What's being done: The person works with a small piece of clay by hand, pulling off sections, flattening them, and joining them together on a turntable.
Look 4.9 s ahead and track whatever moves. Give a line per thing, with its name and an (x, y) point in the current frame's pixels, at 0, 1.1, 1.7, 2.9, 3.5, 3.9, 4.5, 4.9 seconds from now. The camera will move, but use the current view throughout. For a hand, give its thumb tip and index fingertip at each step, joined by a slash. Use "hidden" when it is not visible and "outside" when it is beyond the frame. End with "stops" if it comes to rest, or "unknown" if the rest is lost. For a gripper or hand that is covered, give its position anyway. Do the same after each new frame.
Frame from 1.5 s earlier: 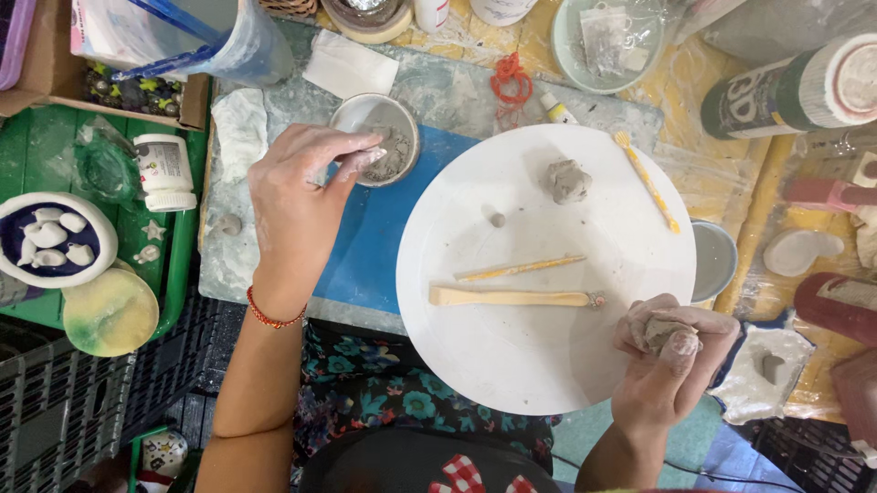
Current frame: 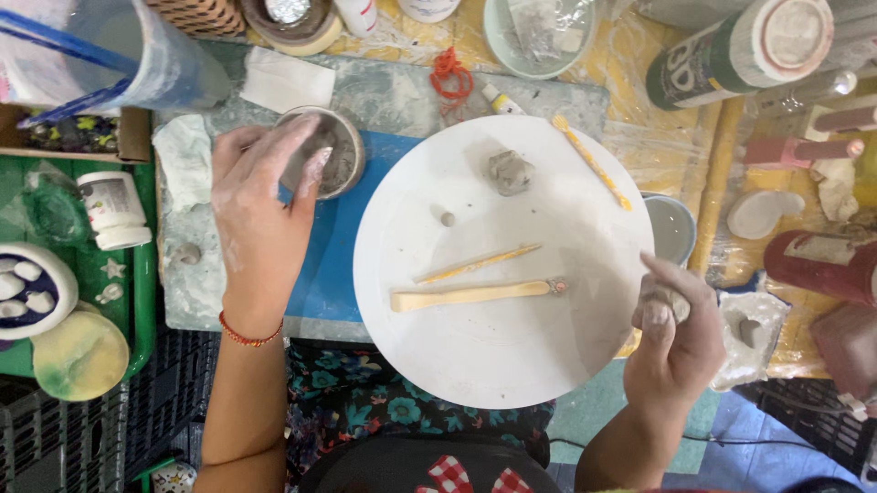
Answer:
grey kneaded clay piece: (663, 303) (674, 240) (660, 252) (641, 249) (632, 245) (634, 246) (644, 256) (511, 235)
white round turntable: (503, 260) (507, 266) (497, 263) (467, 272) stops
left hand: (321, 162)/(311, 122) (375, 196)/(372, 163) (377, 216)/(375, 171) (343, 223)/(333, 196) (342, 224)/(333, 195) (340, 229)/(329, 200) (443, 309)/(437, 298) (474, 274)/(468, 230)
right hand: (662, 295)/(655, 269) (669, 256)/(686, 235) (669, 264)/(684, 248) (643, 252)/(657, 239) (644, 249)/(655, 245) (647, 250)/(661, 246) (656, 262)/(672, 258) (533, 239)/(549, 222)

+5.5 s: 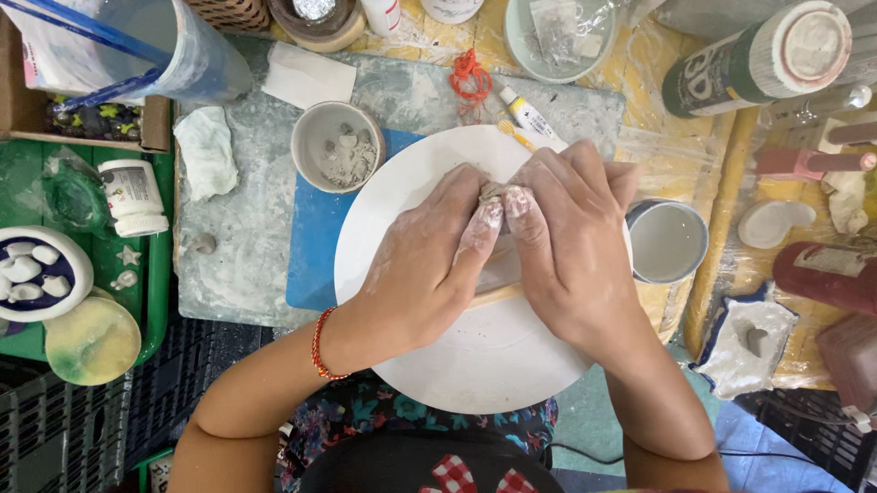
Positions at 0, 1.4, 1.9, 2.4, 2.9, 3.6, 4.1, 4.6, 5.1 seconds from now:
grey kneaded clay piece: (496, 196) (521, 208) (504, 215) (522, 224) (528, 227) (532, 227) (525, 215) (525, 216) (525, 195)
left hand: (495, 213)/(488, 204) (483, 216)/(504, 190) (472, 193)/(501, 221) (501, 200)/(501, 202) (532, 220)/(510, 210) (530, 222)/(517, 201) (501, 174)/(509, 208) (503, 194)/(514, 194) (517, 201)/(505, 196)
right hand: (513, 201)/(514, 207) (561, 186)/(517, 187) (496, 228)/(528, 202) (523, 245)/(530, 215) (537, 240)/(520, 202) (549, 228)/(514, 205) (572, 221)/(531, 191) (515, 232)/(525, 190) (532, 217)/(511, 205)

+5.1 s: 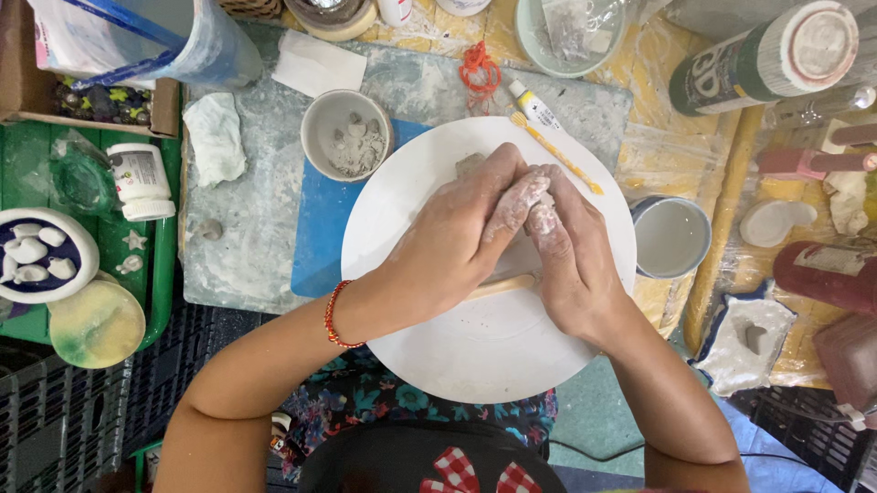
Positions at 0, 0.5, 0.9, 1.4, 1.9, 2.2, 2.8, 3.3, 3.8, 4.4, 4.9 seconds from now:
grey kneaded clay piece: (534, 192) (552, 198) (562, 208) (562, 236) (547, 229) (546, 232) (529, 234) (525, 217) (540, 195) (536, 219) (555, 218)
left hand: (528, 197)/(514, 192) (539, 218)/(531, 202) (545, 222)/(538, 215) (521, 209)/(557, 225) (514, 205)/(518, 214) (520, 199)/(522, 222) (524, 191)/(527, 249) (500, 167)/(512, 224) (532, 202)/(505, 177) (564, 256)/(508, 199) (556, 237)/(539, 210)
right hand: (541, 213)/(519, 202) (555, 213)/(534, 196) (564, 226)/(544, 195) (615, 229)/(577, 217) (528, 226)/(527, 219) (537, 224)/(530, 206) (543, 220)/(553, 213) (573, 199)/(548, 195) (562, 215)/(519, 181) (542, 239)/(516, 210) (555, 222)/(526, 225)

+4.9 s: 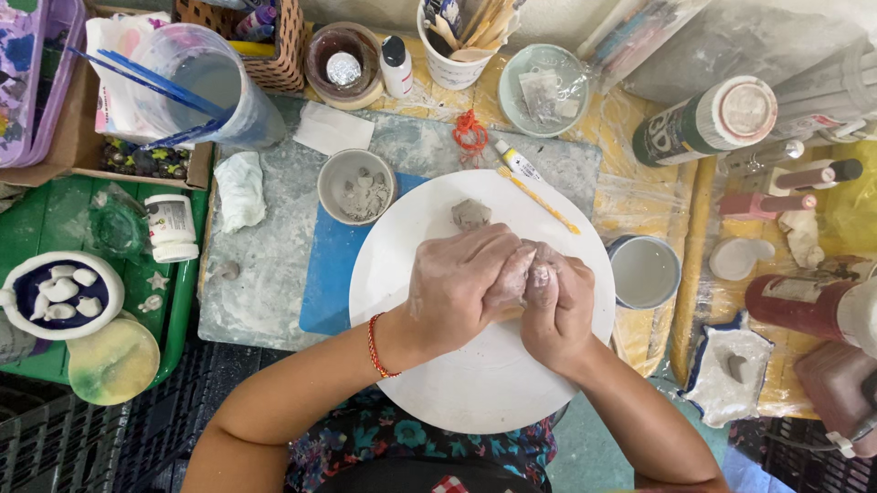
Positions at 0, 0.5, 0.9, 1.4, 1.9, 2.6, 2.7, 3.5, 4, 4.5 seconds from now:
grey kneaded clay piece: (536, 260) (534, 258) (542, 276) (510, 239) (520, 248) (515, 236) (516, 236) (530, 258) stops
left hand: (535, 275)/(521, 253) (541, 284)/(518, 230) (528, 287)/(523, 245) (507, 249)/(495, 231) (522, 251)/(518, 242) (512, 237)/(514, 231) (512, 238)/(514, 228) (519, 243)/(516, 237) (507, 244)/(518, 247) (525, 281)/(529, 235)
right hand: (537, 264)/(513, 268) (580, 275)/(517, 263) (577, 273)/(533, 244) (574, 266)/(574, 238) (681, 296)/(607, 304) (585, 265)/(564, 245) (584, 281)/(567, 259) (535, 289)/(537, 270) (552, 263)/(549, 268) (561, 250)/(560, 251)

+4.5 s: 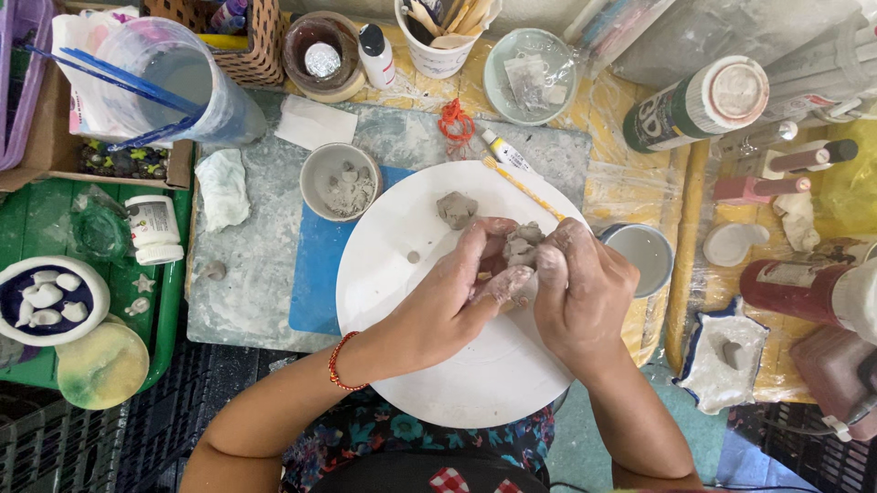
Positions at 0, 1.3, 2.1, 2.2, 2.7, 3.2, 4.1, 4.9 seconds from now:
grey kneaded clay piece: (523, 248) (514, 270) (510, 258) (509, 260) (511, 260) (510, 272) (505, 281) (518, 266)
left hand: (516, 275)/(519, 228) (492, 283)/(498, 240) (499, 293)/(504, 232) (499, 296)/(505, 240) (499, 294)/(510, 243) (500, 289)/(504, 246) (498, 282)/(483, 244) (498, 265)/(511, 232)
right hand: (553, 242)/(552, 243) (553, 292)/(554, 292) (507, 293)/(557, 285) (510, 295)/(564, 284) (532, 284)/(541, 260) (520, 272)/(511, 262) (519, 265)/(516, 259) (563, 284)/(509, 247)

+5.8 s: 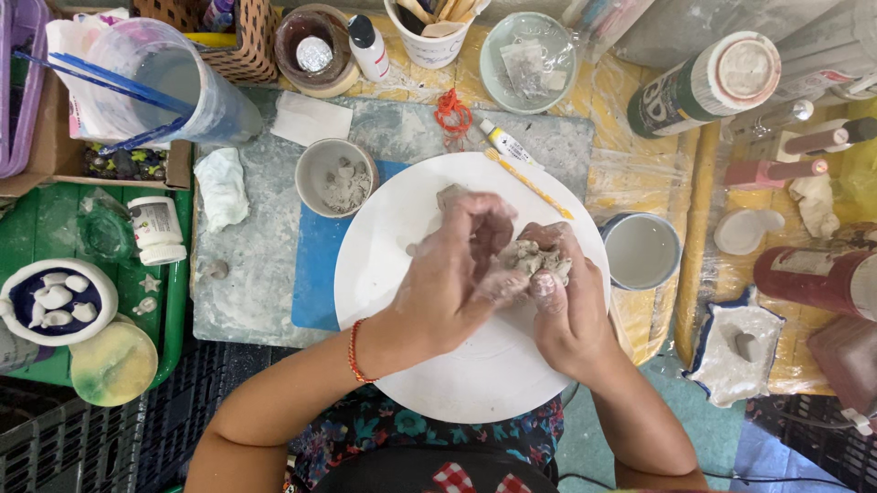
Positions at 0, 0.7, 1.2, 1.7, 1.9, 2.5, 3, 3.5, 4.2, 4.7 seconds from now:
grey kneaded clay piece: (532, 264) (536, 289) (532, 283) (517, 256) (510, 253) (459, 227) (451, 188) (454, 216) (543, 389) (561, 479)
left hand: (524, 272)/(499, 214) (529, 305)/(517, 272) (510, 286)/(503, 276) (514, 239)/(544, 186) (526, 259)/(553, 209) (463, 167)/(481, 220) (445, 108)/(500, 164) (454, 195)/(515, 162) (531, 436)/(530, 351) outside/(517, 471)
right hand: (541, 272)/(524, 237) (529, 301)/(520, 255) (538, 297)/(528, 261) (505, 273)/(527, 248) (509, 276)/(553, 265) (644, 274)/(621, 261) (542, 275)/(567, 252) (504, 279)/(546, 259) (553, 438)/(559, 316) (554, 483)/(533, 373)

